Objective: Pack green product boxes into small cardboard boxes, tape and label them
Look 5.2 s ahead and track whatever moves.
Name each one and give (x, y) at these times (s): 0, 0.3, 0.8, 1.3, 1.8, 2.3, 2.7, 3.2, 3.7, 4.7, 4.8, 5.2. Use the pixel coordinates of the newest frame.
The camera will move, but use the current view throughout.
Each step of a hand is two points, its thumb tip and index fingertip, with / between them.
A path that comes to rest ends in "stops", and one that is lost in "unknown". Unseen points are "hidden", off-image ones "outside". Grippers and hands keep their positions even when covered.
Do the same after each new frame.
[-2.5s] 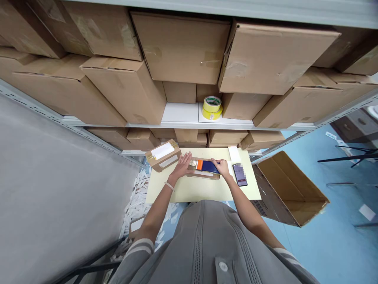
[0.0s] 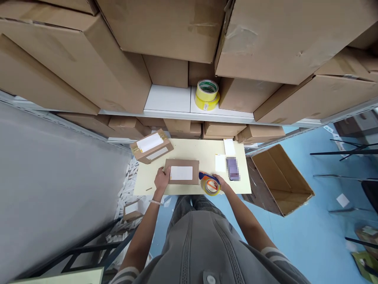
orange and blue tape dispenser: (209, 183) (208, 184) (208, 182) (222, 192) (212, 193) (210, 182) (208, 181) (207, 184) (207, 192) (169, 96) stops
small taped cardboard box: (182, 172) (182, 172) (184, 170) (186, 169) stops
left hand: (169, 168)/(163, 168) (185, 178)/(182, 162) (200, 181)/(205, 168) (202, 177)/(205, 165) (206, 171)/(206, 160) stops
right hand: (211, 174)/(210, 179) (210, 175)/(206, 181) (216, 181)/(213, 177) (226, 195)/(225, 185) (216, 195)/(212, 185) (214, 184)/(207, 175) (210, 183)/(208, 174) (208, 185)/(205, 186) (211, 191)/(209, 186) (163, 110)/(160, 93) (162, 115)/(161, 100) (171, 121)/(166, 107)

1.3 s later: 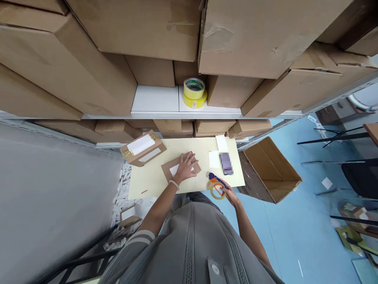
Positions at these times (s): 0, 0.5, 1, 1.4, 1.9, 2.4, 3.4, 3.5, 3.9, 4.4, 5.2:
orange and blue tape dispenser: (217, 186) (207, 188) (205, 179) (203, 177) (202, 181) (203, 188) (156, 95) stops
left hand: (197, 174)/(199, 162) (201, 168)/(200, 157) (201, 168)/(199, 157) (201, 167)/(200, 157) (201, 168)/(200, 157) (201, 168)/(200, 157) (200, 169)/(198, 158) (200, 168)/(198, 157) (200, 168)/(198, 158) (175, 175)/(160, 172) (174, 176)/(176, 174)
right hand: (221, 189)/(219, 180) (211, 190)/(207, 181) (209, 179)/(202, 171) (205, 179)/(202, 170) (203, 181)/(201, 182) (206, 187)/(204, 182) (151, 110)/(146, 93) (150, 115)/(148, 100) (160, 120)/(153, 107) (199, 160)/(202, 155) (200, 163)/(199, 162)

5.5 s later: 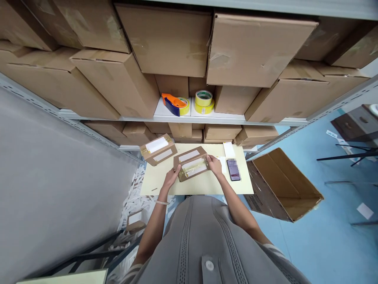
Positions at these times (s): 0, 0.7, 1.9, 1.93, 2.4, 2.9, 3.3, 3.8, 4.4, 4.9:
small taped cardboard box: (191, 163) (191, 169) (189, 169) (189, 168) (189, 169) (187, 164) (187, 159) (188, 158) (187, 155) (188, 154)
left hand: (180, 166)/(179, 169) (182, 168)/(177, 171) (174, 170)/(175, 168) (174, 170)/(175, 167) (172, 178)/(174, 177) (173, 170)/(173, 166) (174, 162)/(174, 159) stops
right hand: (208, 156)/(206, 157) (203, 163)/(205, 165) (204, 168)/(203, 167) (204, 168)/(203, 167) (209, 170)/(206, 172) (204, 164)/(203, 160) (201, 160)/(202, 156) (202, 159)/(203, 156) (216, 169)/(221, 162) (222, 165)/(220, 162)

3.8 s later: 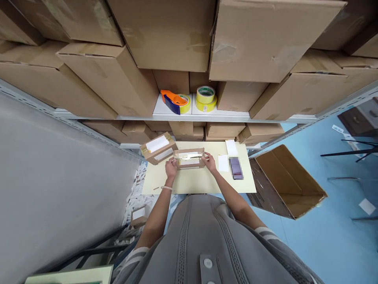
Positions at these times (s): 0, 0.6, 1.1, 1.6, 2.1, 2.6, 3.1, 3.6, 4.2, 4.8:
small taped cardboard box: (190, 159) (189, 157) (189, 156) (182, 169) stops
white shipping label: (223, 163) (223, 160) (223, 156) (187, 140) (171, 166) (141, 161) (147, 168) (146, 169) (165, 165) (108, 198)
left hand: (174, 161)/(175, 159) (174, 161)/(174, 158) (174, 161)/(174, 158) (196, 146)/(195, 141) (182, 157)/(182, 155) (175, 165)/(178, 152) (174, 169)/(182, 158) (173, 169)/(181, 158) (174, 168)/(180, 159) (139, 190)/(139, 182)
right hand: (204, 158)/(205, 154) (218, 168)/(223, 160) (224, 164)/(223, 160) (200, 154)/(191, 145) (177, 143)/(177, 142) (174, 151)/(171, 153) (180, 163)/(181, 164) (177, 166)/(178, 165) (179, 164)/(180, 165) (137, 186)/(141, 186)

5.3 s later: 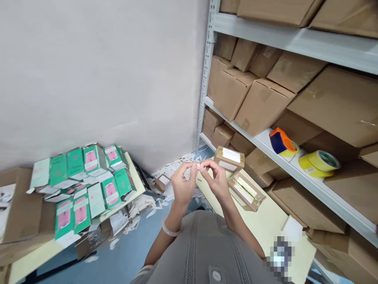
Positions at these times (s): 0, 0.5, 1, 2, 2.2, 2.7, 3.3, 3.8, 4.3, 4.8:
white shipping label: (197, 166) (151, 165) (121, 174) (124, 183) (147, 166) (227, 151) (272, 164) (260, 184) (245, 187) (244, 187)
white label backing paper: hidden (166, 166) (169, 155) hidden hidden hidden hidden hidden hidden hidden
left hand: (196, 167)/(199, 167) (133, 169)/(141, 171) (92, 187)/(102, 190) (103, 191)/(110, 194) (133, 170)/(138, 170) (234, 165)/(227, 150) (263, 174)/(252, 151) (254, 175)/(251, 177) (242, 180)/(239, 180) (241, 180)/(238, 180)
right hand: (202, 169)/(200, 171) (179, 163)/(179, 166) (188, 146)/(189, 150) (181, 150)/(180, 138) (192, 151)/(190, 139) (241, 158)/(233, 154) (292, 173)/(285, 174) (269, 187)/(270, 192) (254, 190)/(256, 192) (252, 191)/(255, 191)

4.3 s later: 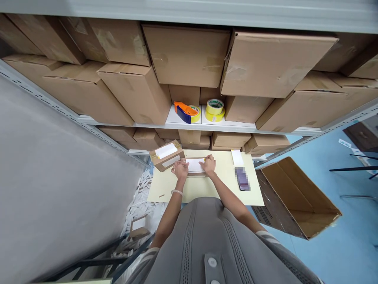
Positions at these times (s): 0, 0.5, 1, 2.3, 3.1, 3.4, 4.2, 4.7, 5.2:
small taped cardboard box: (194, 167) (194, 167) (194, 167) (196, 168) (197, 179) (219, 177) (351, 205) (327, 207) hidden
white shipping label: (194, 166) (194, 166) (194, 166) (196, 168) (196, 180) (217, 177) (349, 205) (328, 207) hidden
right hand: (201, 162)/(203, 161) (200, 163)/(202, 161) (202, 164)/(205, 158) (206, 172)/(205, 163) (209, 187)/(210, 175) (235, 184)/(240, 171) outside outside (323, 182)/(322, 176)

